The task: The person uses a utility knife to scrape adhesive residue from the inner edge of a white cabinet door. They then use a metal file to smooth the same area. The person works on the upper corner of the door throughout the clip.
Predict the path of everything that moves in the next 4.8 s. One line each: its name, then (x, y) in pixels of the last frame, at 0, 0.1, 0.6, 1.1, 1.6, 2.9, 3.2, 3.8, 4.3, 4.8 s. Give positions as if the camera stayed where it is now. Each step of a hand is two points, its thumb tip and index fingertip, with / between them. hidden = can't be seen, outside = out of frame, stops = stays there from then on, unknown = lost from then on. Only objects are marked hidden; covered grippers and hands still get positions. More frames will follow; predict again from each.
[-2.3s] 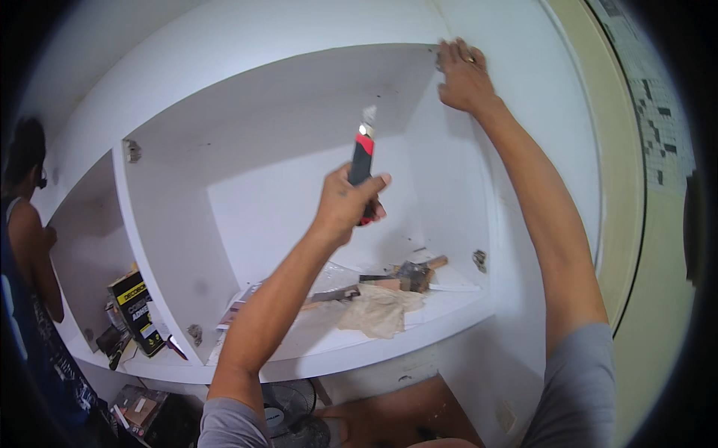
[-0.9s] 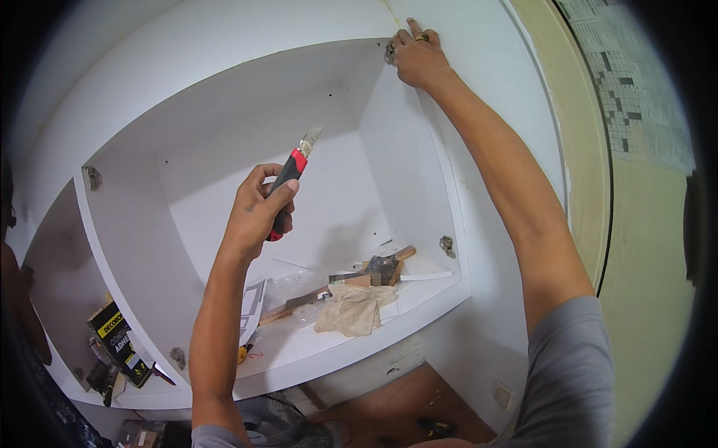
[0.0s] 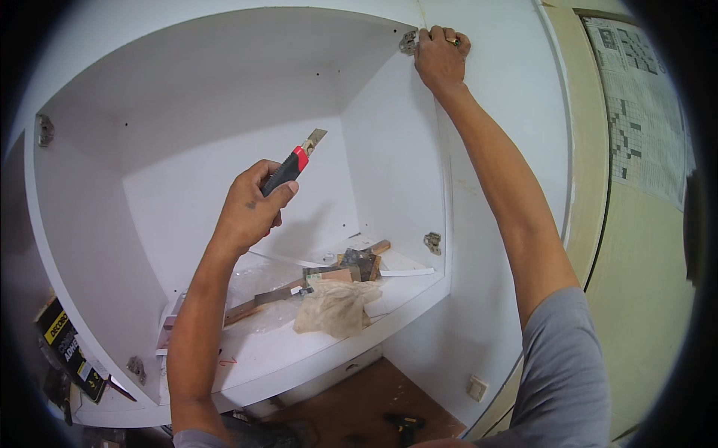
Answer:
red and black utility knife: (288, 170) (291, 173) (295, 165) (257, 220) (267, 243) (266, 335) (280, 339) (277, 340) (275, 340) (273, 335)
left hand: (295, 184)/(285, 184) (298, 187)/(288, 185) (299, 181)/(290, 177) (267, 235)/(255, 227) (272, 262)/(262, 247) (264, 346)/(263, 331) (278, 347)/(271, 337) stops
right hand: (424, 47)/(426, 36) (427, 46)/(427, 34) (424, 48)/(426, 32) (423, 56)/(437, 42) (427, 117)/(444, 95) (443, 188)/(439, 163) (438, 101)/(433, 78) (445, 56)/(423, 35) (446, 47)/(431, 28) (447, 63)/(443, 49)

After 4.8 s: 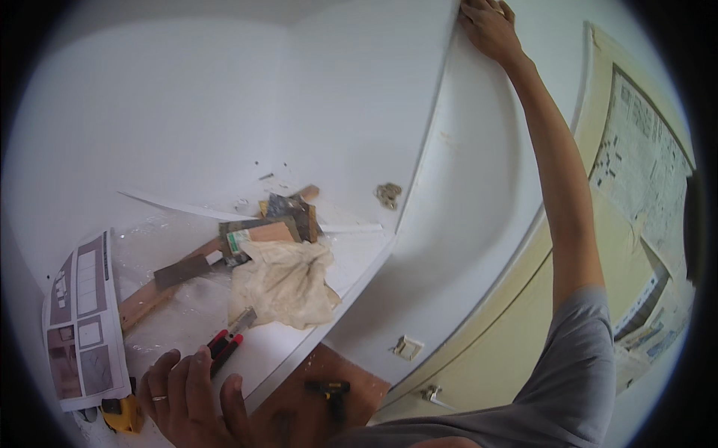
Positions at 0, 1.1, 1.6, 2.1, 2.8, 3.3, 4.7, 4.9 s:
red and black utility knife: (220, 352) (219, 348) (221, 332) (230, 323) (205, 336) (201, 339) outside outside
left hand: (231, 375)/(207, 353) (228, 361)/(206, 342) (222, 348)/(205, 345) (226, 343)/(208, 341) (218, 346)/(176, 316) (211, 351)/(164, 320) outside outside
right hand: (462, 22)/(460, 8) (429, 128)/(440, 99) unknown

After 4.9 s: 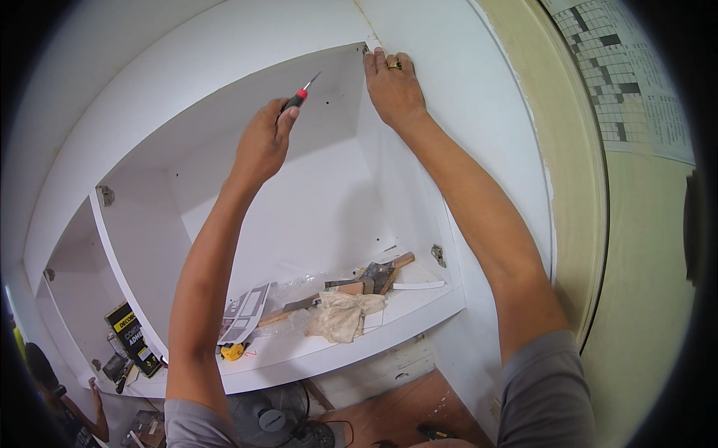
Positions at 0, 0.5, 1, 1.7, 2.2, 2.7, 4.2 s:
red and black utility knife: (295, 102) (321, 65) (341, 42) (266, 336) (246, 323) (298, 328) (296, 328)
left hand: (295, 107)/(289, 105) (321, 68)/(311, 78) (341, 44)/(328, 52) (282, 348)/(276, 331) (260, 337)/(268, 321) (311, 348)/(332, 326) (313, 329)/(320, 312)
right hand: (384, 81)/(377, 56) (387, 82)/(380, 55) (386, 82)/(380, 56) (370, 44)/(381, 30) (393, 36)/(394, 26) (419, 25)/(398, 14) (425, 82)/(408, 67)

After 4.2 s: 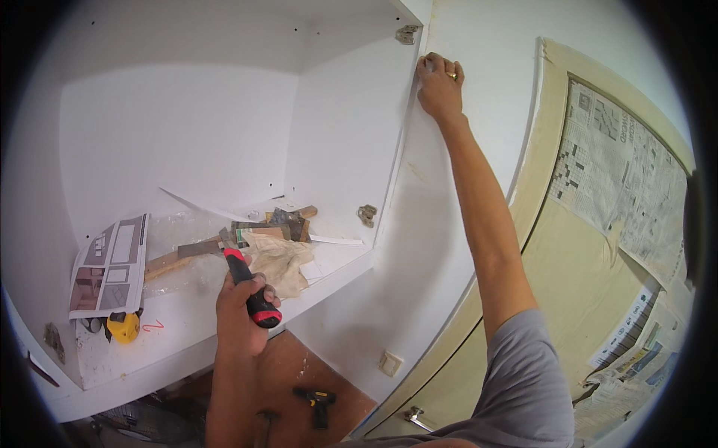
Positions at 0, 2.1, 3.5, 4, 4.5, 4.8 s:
red and black utility knife: (248, 282) (219, 292) stops
metal file with black and yellow handle: hidden hidden hidden (260, 358) (392, 304) (431, 289)
right hand: (428, 81)/(422, 61) (409, 198)/(417, 190) unknown

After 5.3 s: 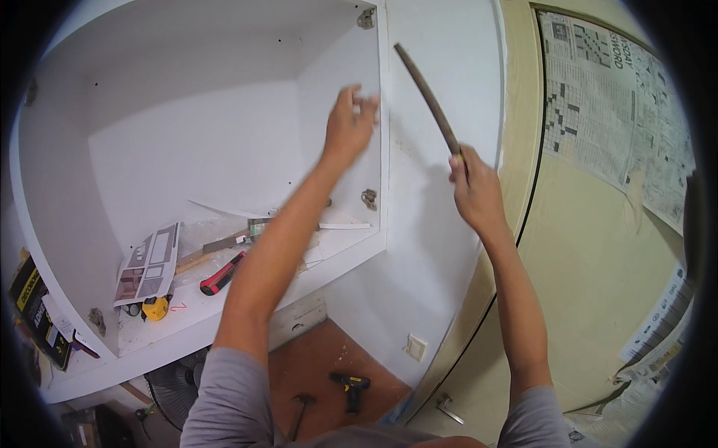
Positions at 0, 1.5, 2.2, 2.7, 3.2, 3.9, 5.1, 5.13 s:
metal file with black and yellow handle: (436, 114) (397, 171) (413, 62) (399, 69) (376, 136) (373, 129) (383, 119) (383, 118)
left hand: (377, 101)/(362, 93) (378, 121)/(371, 117) (374, 40)/(373, 42) (371, 36)/(374, 38) (388, 139)/(384, 127) (355, 154)/(343, 157) (377, 139)/(365, 153) (378, 139)/(366, 153)
right hand: (452, 163)/(453, 158) (410, 204)/(414, 193) (443, 86)/(442, 80) (407, 101)/(412, 95) (381, 102)/(383, 99) (418, 98)/(433, 79) (407, 88)/(413, 82) (408, 88)/(414, 82)

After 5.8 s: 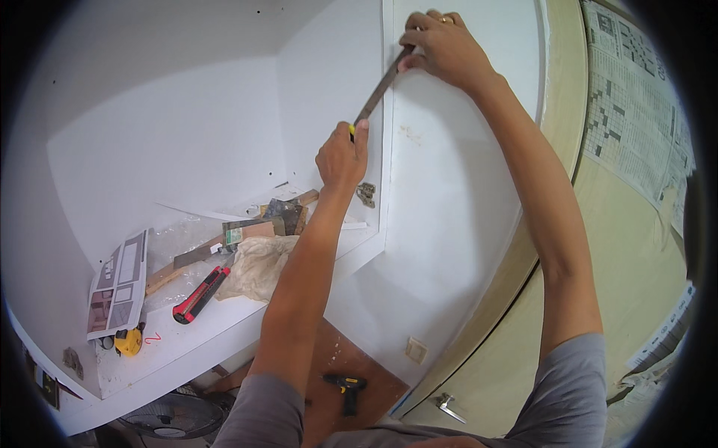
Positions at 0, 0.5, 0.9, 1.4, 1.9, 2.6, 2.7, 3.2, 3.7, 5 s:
metal file with black and yellow handle: (376, 97) (389, 108) (385, 107) (381, 102) (377, 104) (380, 89) (377, 86) (373, 54) (375, 61) (369, 27)
left hand: (367, 123)/(352, 141) (384, 138)/(371, 158) (379, 134)/(365, 153) (373, 127)/(360, 145) (370, 133)/(358, 152) (372, 120)/(359, 139) (370, 118)/(358, 137) (369, 85)/(355, 105) (366, 94)/(355, 113) (366, 56)/(354, 78)
right hand: (405, 65)/(408, 44) (416, 65)/(420, 61) (412, 64)/(418, 59) (406, 55)/(409, 51) (406, 60)/(411, 46) (405, 55)/(406, 27) (402, 51)/(404, 25) (404, 12)/outside (397, 30)/(406, 6) outside

